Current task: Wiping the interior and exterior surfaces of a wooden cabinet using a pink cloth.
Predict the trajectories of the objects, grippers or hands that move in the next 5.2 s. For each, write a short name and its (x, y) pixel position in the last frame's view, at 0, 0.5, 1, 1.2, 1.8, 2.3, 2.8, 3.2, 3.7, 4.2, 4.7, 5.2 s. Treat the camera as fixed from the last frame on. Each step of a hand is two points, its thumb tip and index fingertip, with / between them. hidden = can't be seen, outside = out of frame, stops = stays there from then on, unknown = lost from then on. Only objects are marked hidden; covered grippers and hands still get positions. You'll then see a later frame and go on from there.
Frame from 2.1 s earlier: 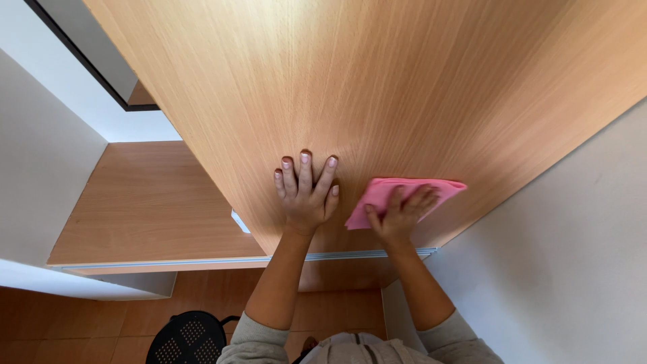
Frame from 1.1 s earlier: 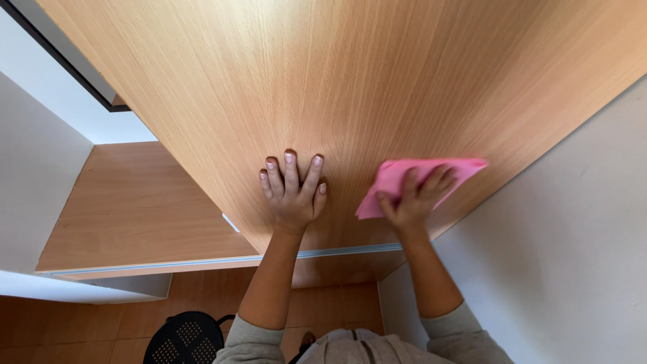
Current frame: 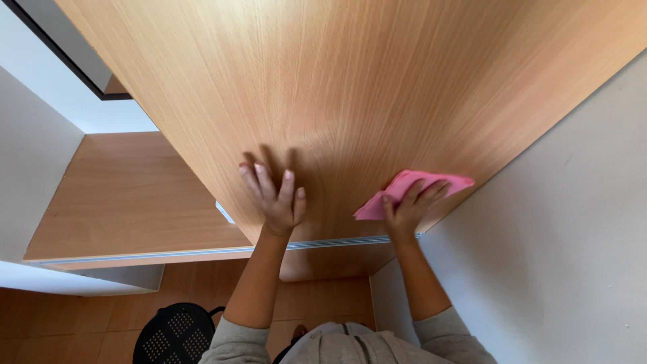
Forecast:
pink cloth: (412, 192) (390, 214) (378, 223) (398, 226) (359, 232) (364, 217) (369, 178) (356, 157) (360, 131) (290, 162) (252, 133) (281, 155)
left hand: (302, 190)/(295, 169) (298, 195)/(292, 176) (295, 194)/(289, 176) (298, 194)/(292, 175) (299, 196)/(292, 177) (299, 195)/(293, 177) (299, 193)/(293, 175) (297, 192)/(293, 175) (292, 195)/(287, 174) (316, 181)/(307, 151) (307, 137)/(294, 108) (316, 153)/(306, 127)
right hand: (378, 196)/(415, 175) (369, 218)/(401, 198) (361, 225)/(392, 210) (383, 224)/(420, 214) (355, 232)/(391, 227) (338, 232)/(347, 208) (334, 197)/(335, 173) (320, 179)/(318, 155) (321, 161)/(322, 132) (343, 177)/(336, 148) (373, 163)/(388, 135) (375, 163)/(392, 135)

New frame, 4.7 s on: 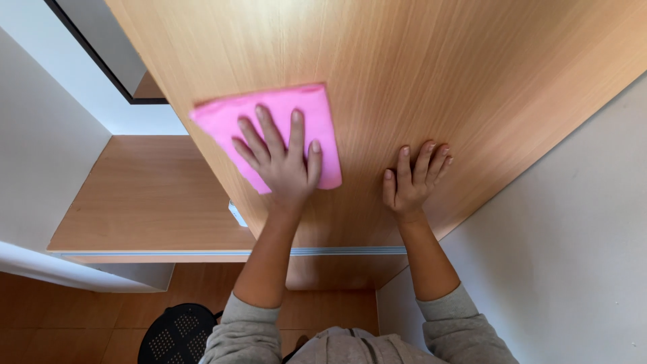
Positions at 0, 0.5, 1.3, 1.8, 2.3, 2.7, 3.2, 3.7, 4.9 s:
pink cloth: (273, 136) (298, 158) (289, 170) (315, 194) (310, 194) (309, 203) (297, 203) (279, 212) (279, 215)
left hand: (324, 143)/(314, 115) (331, 158)/(324, 133) (321, 172)/(309, 148) (339, 198)/(338, 177) (335, 203)/(334, 183) (334, 211)/(328, 191) (324, 210)/(319, 191) (307, 218)/(300, 200) (307, 220)/(299, 203)
right hand: (386, 171)/(402, 145) (387, 171)/(406, 145) (388, 170)/(404, 144) (388, 173)/(405, 147) (387, 173)/(406, 147) (384, 175)/(401, 150) (386, 174)/(404, 148) (387, 174)/(404, 149) (400, 187)/(422, 165)

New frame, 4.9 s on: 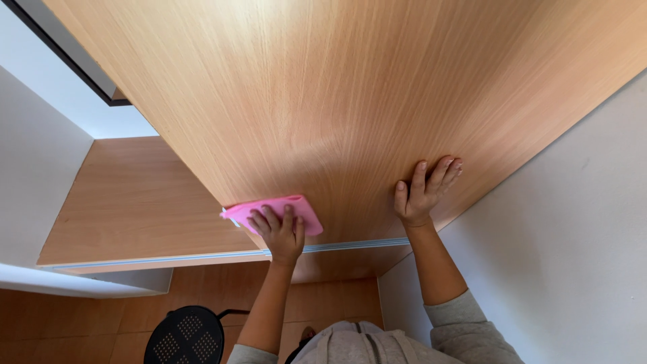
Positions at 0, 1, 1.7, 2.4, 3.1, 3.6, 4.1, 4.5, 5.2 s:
pink cloth: (275, 215) (309, 221) (279, 210) (297, 208) (306, 232) (307, 234) (302, 235) (305, 234) (325, 190)
left hand: (304, 218)/(295, 202) (329, 229)/(327, 212) (309, 213)/(297, 196) (320, 217)/(318, 199) (323, 239)/(322, 223) (323, 242)/(326, 225) (318, 244)/(320, 227) (324, 242)/(327, 225) (345, 209)/(350, 183)
right hand: (399, 180)/(421, 156) (400, 180)/(421, 158) (400, 181)/(419, 159) (399, 183)/(419, 161) (400, 183)/(420, 160) (400, 183)/(422, 161) (401, 183)/(422, 160) (400, 183)/(419, 160) (345, 230)/(348, 205)

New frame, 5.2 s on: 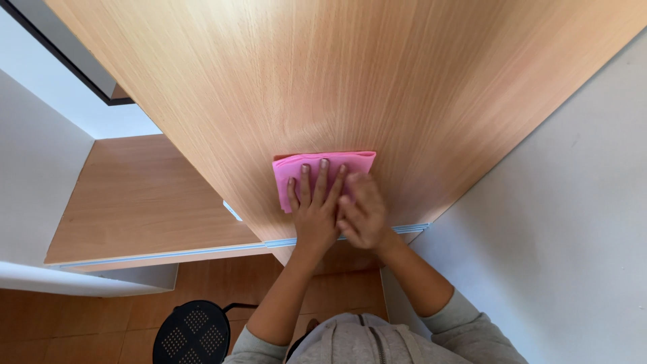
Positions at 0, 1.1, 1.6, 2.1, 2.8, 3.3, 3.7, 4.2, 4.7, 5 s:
pink cloth: (321, 179) (396, 133) (416, 129) (389, 156) (392, 171) (375, 177) (396, 174) (402, 179) (399, 190) (409, 198)
left hand: (341, 197)/(346, 171) (304, 172)/(294, 151) (302, 172)/(293, 151) (300, 171)/(288, 150) (300, 172)/(286, 151) stops
right hand: (342, 218)/(344, 192) (362, 149)/(391, 112) (378, 146)/(415, 110) (359, 170)/(385, 142) (361, 180)/(390, 157) (350, 186)/(373, 162) (366, 182)/(398, 160) (376, 185)/(412, 163) (371, 198)/(400, 177) (382, 204)/(415, 186)

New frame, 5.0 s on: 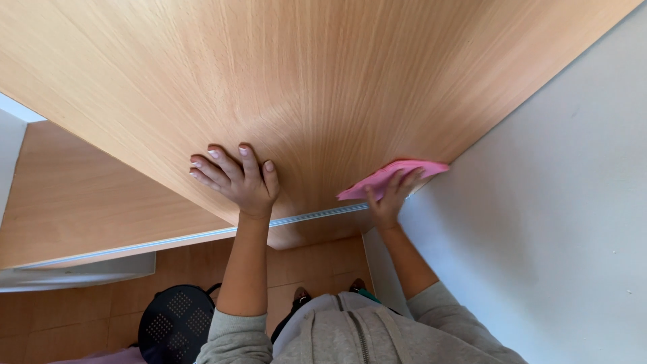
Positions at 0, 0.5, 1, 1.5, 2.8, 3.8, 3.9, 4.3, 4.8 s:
pink cloth: (392, 178) (374, 190) (367, 197) (377, 183) (338, 176) (379, 175) (377, 186) (365, 197) (328, 180)
left hand: (269, 161)/(246, 142) (268, 160)/(243, 141) (276, 177)/(265, 160) (277, 178)/(266, 161) (276, 179)/(267, 162) (276, 179)/(269, 162) (276, 179)/(268, 163) (276, 179)/(267, 162) (237, 214)/(232, 180)
right hand: (363, 185)/(399, 165) (355, 198)/(392, 178) (353, 199)/(394, 190) (352, 189)/(385, 170) (319, 195)/(316, 176) (350, 189)/(356, 171) (350, 197)/(358, 178) (348, 213)/(344, 196) (308, 201)/(299, 186)

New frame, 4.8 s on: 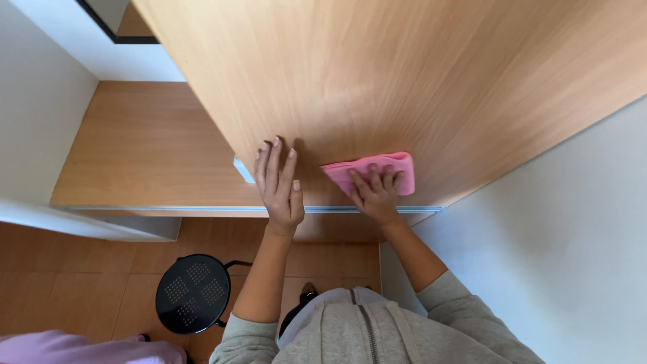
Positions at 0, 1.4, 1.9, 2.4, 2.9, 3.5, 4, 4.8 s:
pink cloth: (372, 174) (389, 156) (449, 141) (467, 133) (449, 152) (393, 153) (414, 140) (396, 160)
left hand: (295, 182)/(297, 151) (323, 158)/(314, 132) (322, 153)/(315, 133) stops
right hand: (348, 191)/(343, 175) (362, 172)/(367, 150) (401, 152)/(433, 126) (408, 146)/(452, 119) (397, 158)/(436, 135) (361, 168)/(372, 143) (372, 157)/(388, 130) (362, 170)/(380, 146)

